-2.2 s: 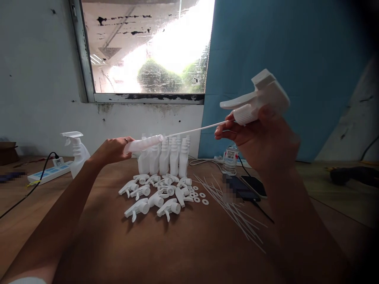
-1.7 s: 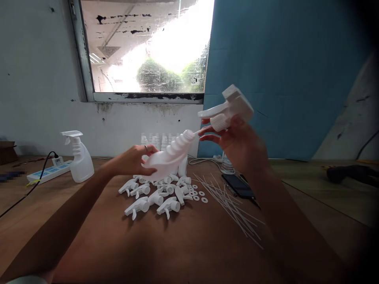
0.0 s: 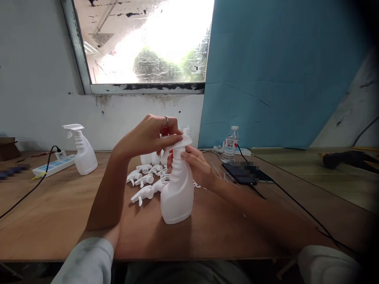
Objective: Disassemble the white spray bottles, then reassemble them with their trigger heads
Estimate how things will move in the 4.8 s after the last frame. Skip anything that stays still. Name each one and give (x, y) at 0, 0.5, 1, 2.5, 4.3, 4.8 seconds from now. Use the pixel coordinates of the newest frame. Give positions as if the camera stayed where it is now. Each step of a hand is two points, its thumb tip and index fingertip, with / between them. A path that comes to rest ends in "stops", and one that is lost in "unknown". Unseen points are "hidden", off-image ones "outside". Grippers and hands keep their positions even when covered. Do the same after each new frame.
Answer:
white spray bottle body: (177, 194) (178, 196) (178, 195) (185, 194) (94, 155) (95, 157)
white trigger head with dip tube: (180, 143) (183, 144) (183, 144) (187, 144) (84, 128) hidden
left hand: (182, 139)/(173, 142) (184, 141)/(174, 143) (184, 141)/(174, 144) (149, 162)/(156, 153) (86, 130)/(76, 132) unknown
right hand: (180, 154)/(175, 151) (179, 157)/(174, 153) (179, 156)/(176, 153) (173, 160)/(180, 166) (244, 105)/(240, 104) (242, 107)/(237, 105)

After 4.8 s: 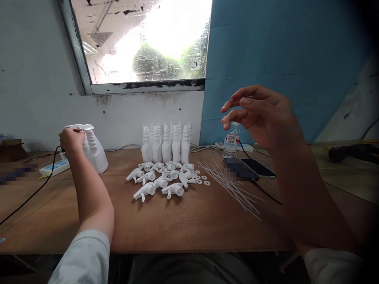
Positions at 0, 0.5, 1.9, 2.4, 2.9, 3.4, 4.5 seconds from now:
white trigger head: (174, 190) (174, 190) (183, 193) stops
small white ring gasket: hidden hidden (196, 175) (186, 190) hidden hidden hidden
right hand: (239, 102)/(234, 101) (207, 137)/(209, 142) (196, 177)/(198, 177) (191, 192)/(188, 193) (189, 197)/(187, 196) (188, 196)/(186, 197) (197, 174)/(192, 173)

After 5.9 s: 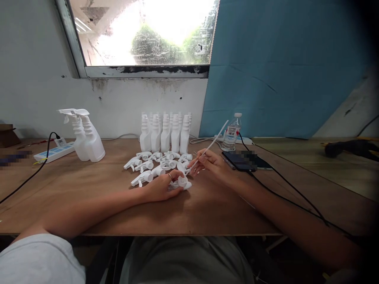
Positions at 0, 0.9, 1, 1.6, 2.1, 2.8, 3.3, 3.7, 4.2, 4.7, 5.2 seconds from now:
white spray bottle body: (145, 135) (145, 135) (145, 135) (145, 135) (145, 135) (140, 132) (150, 115) (149, 116) (170, 153) (177, 164) (174, 168)
white trigger head: (182, 183) (182, 182) (182, 183) (180, 180) (198, 164) (229, 80) (241, 72) (242, 73) (203, 102) (187, 118) (181, 119)
thin white dip tube: (208, 147) (200, 146) (199, 143) (180, 161) (194, 124) (183, 103) (190, 97) (190, 99) hidden hidden hidden
left hand: (182, 189)/(183, 178) (182, 188)/(182, 174) (182, 188)/(182, 175) (181, 181)/(178, 168) (164, 135)/(160, 127) (145, 125)/(142, 121) (152, 120)/(151, 111) (147, 122)/(148, 114) (175, 144)/(170, 141) (177, 154)/(175, 147) (176, 115)/(175, 113)
right hand: (199, 158)/(198, 159) (184, 174)/(185, 177) (183, 172)/(185, 177) (184, 178)/(182, 170) (193, 169)/(192, 154) (225, 77)/(214, 87) (238, 71)/(224, 81) (240, 71)/(224, 83) (201, 101)/(200, 116) (188, 124)/(185, 124) (179, 124)/(176, 126)

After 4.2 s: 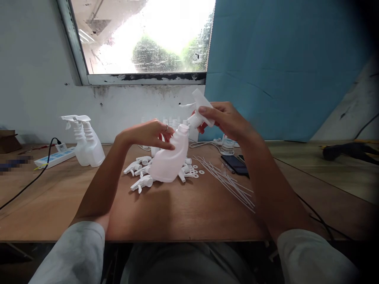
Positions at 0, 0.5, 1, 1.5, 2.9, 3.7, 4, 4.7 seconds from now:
white spray bottle body: (169, 158) (176, 169) (173, 172) (175, 176) (170, 172) stops
white trigger head: (200, 109) (185, 124) (179, 126) (177, 127) (173, 128) stops
left hand: (174, 149)/(169, 146) (175, 158)/(174, 151) (174, 121)/(174, 120) (171, 124)/(165, 126) (174, 124)/(173, 129) (173, 126)/(172, 131) stops
right hand: (198, 109)/(197, 122) (186, 130)/(183, 129) (177, 130)/(175, 132) (181, 139)/(171, 141) (171, 139)/(167, 142) (174, 136)/(168, 146) (171, 138)/(168, 146) (170, 138)/(168, 144)

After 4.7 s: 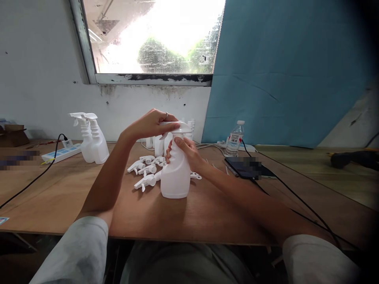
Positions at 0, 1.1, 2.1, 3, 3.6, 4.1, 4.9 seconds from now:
white spray bottle body: (176, 173) (177, 173) (175, 176) (116, 146) (108, 146) (110, 146) (111, 145)
white trigger head: (179, 129) (179, 129) (172, 130) (105, 116) (98, 117) stops
right hand: (176, 138)/(174, 144) (175, 143)/(169, 147) (171, 145)/(165, 149) (240, 108)/(240, 117) (242, 111)/(242, 120) (238, 114)/(238, 122) (231, 121)/(234, 131)

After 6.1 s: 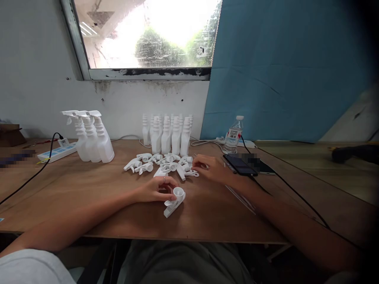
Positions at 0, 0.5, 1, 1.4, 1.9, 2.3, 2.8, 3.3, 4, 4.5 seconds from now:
thin white dip tube: hidden hidden hidden hidden hidden hidden hidden hidden (221, 184) (202, 150)
small white ring gasket: (192, 166) (180, 191) hidden hidden hidden hidden hidden hidden hidden hidden
left hand: (176, 200)/(177, 192) (175, 202)/(178, 192) (168, 222)/(176, 197) (173, 216)/(177, 199) (175, 214)/(174, 198) (175, 214)/(170, 192) (176, 211)/(180, 187) (176, 216)/(186, 194) (177, 215)/(180, 199) (177, 214)/(183, 196)
right hand: (193, 169)/(194, 170) (187, 190)/(183, 193) (184, 204)/(178, 198) (182, 202)/(177, 198) (181, 202)/(175, 193) (182, 209)/(172, 197) (211, 164)/(220, 170) (214, 168)/(223, 170) (196, 165)/(199, 166) (201, 159)/(198, 161)

